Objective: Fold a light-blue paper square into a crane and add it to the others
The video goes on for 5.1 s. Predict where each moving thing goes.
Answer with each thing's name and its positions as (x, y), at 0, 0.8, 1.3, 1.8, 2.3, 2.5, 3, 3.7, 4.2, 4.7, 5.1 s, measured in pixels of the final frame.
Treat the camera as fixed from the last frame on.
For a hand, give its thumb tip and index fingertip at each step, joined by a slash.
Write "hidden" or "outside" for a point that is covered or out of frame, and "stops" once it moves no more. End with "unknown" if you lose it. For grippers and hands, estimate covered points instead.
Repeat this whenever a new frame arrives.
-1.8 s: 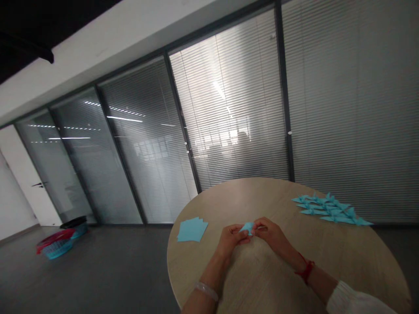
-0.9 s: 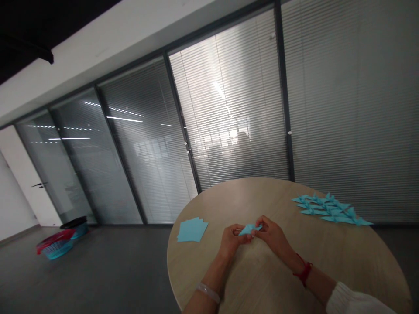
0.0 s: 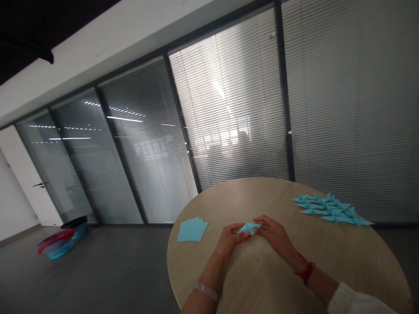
folded light-blue paper: (249, 228) (247, 232) (251, 237) (250, 237) (250, 237) (250, 238) (250, 237) (251, 237) (251, 237) (252, 238) (251, 234)
left hand: (250, 234)/(250, 227) (251, 233)/(249, 232) (254, 237)/(252, 235) (249, 235)/(248, 229) (248, 230)/(246, 232) (248, 231)/(247, 233) (249, 233)/(245, 227) (249, 232)/(241, 224) (250, 233)/(241, 224) (253, 234)/(244, 226) (250, 231)/(242, 222)
right hand: (254, 229)/(254, 222) (252, 230)/(245, 226) (251, 231)/(250, 234) (252, 233)/(248, 236) (252, 232)/(248, 235) (252, 232)/(249, 236) (251, 231)/(251, 231) (252, 233)/(253, 238) (252, 232)/(254, 238) stops

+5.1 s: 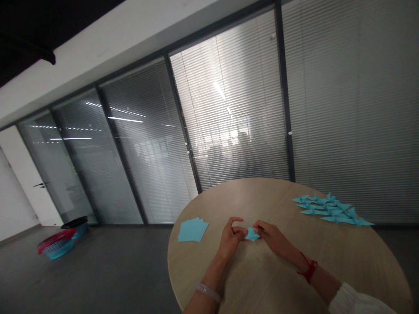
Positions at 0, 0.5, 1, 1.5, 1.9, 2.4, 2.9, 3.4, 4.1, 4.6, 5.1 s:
left hand: (250, 231)/(243, 222) (248, 229)/(242, 221) (251, 232)/(243, 221) (250, 232)/(245, 225) (244, 225)/(238, 215) (246, 230)/(242, 222) (249, 234)/(244, 223) (251, 236)/(245, 223) (253, 238)/(245, 220) (254, 237)/(242, 216) (253, 237)/(243, 220)
right hand: (254, 228)/(255, 235) (254, 228)/(255, 232) (252, 230)/(248, 230) (252, 229)/(250, 230) (254, 228)/(250, 227) (253, 232)/(249, 234) (253, 232)/(252, 234) (254, 233)/(254, 235) (253, 234)/(260, 224) (254, 233)/(261, 224) (253, 235)/(257, 224)

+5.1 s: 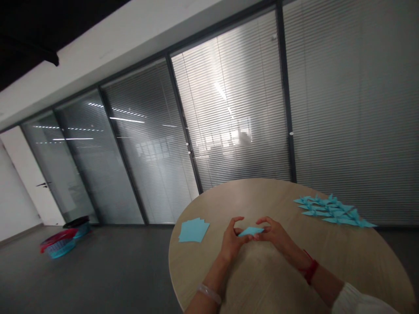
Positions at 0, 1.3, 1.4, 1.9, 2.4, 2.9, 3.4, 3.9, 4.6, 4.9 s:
folded light-blue paper: (251, 231) (253, 236) (253, 236) (249, 234) (251, 232) (252, 232) (251, 234) (252, 235) (245, 227) (244, 227)
left hand: (254, 238)/(244, 220) (253, 234)/(253, 239) (253, 234)/(254, 239) (247, 228)/(251, 234) (249, 228)/(251, 230) (250, 230)/(253, 231) (251, 231)/(252, 234) (250, 230)/(252, 234) (251, 232)/(243, 220) (250, 232)/(243, 221)
right hand: (254, 236)/(258, 225) (254, 231)/(253, 234) (254, 232)/(253, 234) (256, 234)/(246, 233) (254, 230)/(250, 227) (255, 229)/(253, 230) (255, 230)/(254, 234) (257, 231)/(257, 236) (254, 228)/(251, 225) (255, 230)/(248, 226)

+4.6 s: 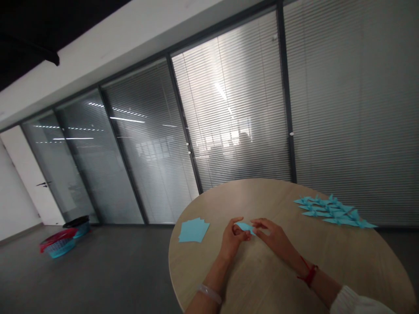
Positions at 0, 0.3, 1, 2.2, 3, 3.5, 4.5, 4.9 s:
folded light-blue paper: (245, 228) (244, 227) (248, 231) (247, 229) (248, 230) (252, 232) stops
left hand: (251, 232)/(244, 220) (250, 232)/(243, 221) (253, 237)/(249, 227) (253, 237)/(246, 220) (254, 236)/(250, 229) stops
right hand: (255, 229)/(251, 225) (255, 231)/(248, 226) (255, 231)/(254, 234) (255, 232)/(253, 235) (254, 231)/(252, 235) (257, 230)/(252, 233) (251, 232)/(253, 237) (253, 231)/(255, 237)

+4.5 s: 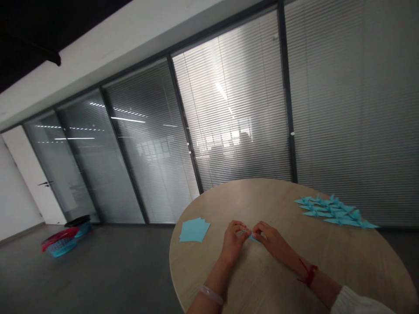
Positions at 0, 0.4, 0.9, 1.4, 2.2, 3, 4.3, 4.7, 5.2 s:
folded light-blue paper: (253, 237) (253, 235) (256, 236) (250, 230) (247, 227) (247, 225) (251, 233) (254, 234) (256, 230)
left hand: (250, 231)/(250, 233) (248, 227)/(251, 231) (255, 236)/(249, 231) (251, 231)/(245, 228) (252, 232)/(244, 228) (248, 230)/(244, 220) (253, 236)/(244, 215) (256, 237)/(248, 219) (255, 235)/(250, 232)
right hand: (252, 232)/(254, 237) (254, 231)/(256, 237) (253, 229)/(254, 234) (254, 230)/(254, 233) (254, 231)/(253, 230) (257, 231)/(250, 229) (254, 232)/(252, 232) (253, 231)/(254, 233) (255, 227)/(256, 233)

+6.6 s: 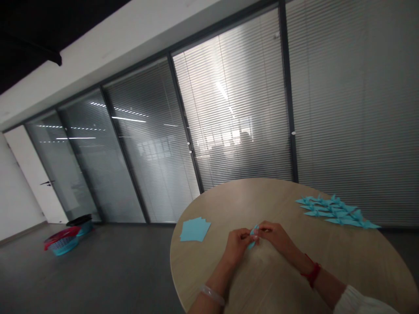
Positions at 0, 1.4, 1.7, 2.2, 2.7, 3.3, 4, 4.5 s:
folded light-blue paper: (253, 235) (255, 239) (255, 239) (254, 240) (249, 238) (250, 244) (254, 238) (256, 237)
left hand: (259, 237)/(258, 242) (261, 242)/(262, 249) (263, 244)/(263, 250) (257, 237)/(259, 232) (252, 232)/(253, 237) (254, 237)/(253, 240) (252, 235)/(252, 235) (250, 227)/(252, 234)
right hand: (255, 230)/(255, 237) (256, 227)/(257, 234) (255, 231)/(260, 238) (256, 229)/(258, 238) (255, 236)/(250, 235) (254, 245)/(251, 247) (253, 231)/(254, 235) (253, 230)/(256, 235)

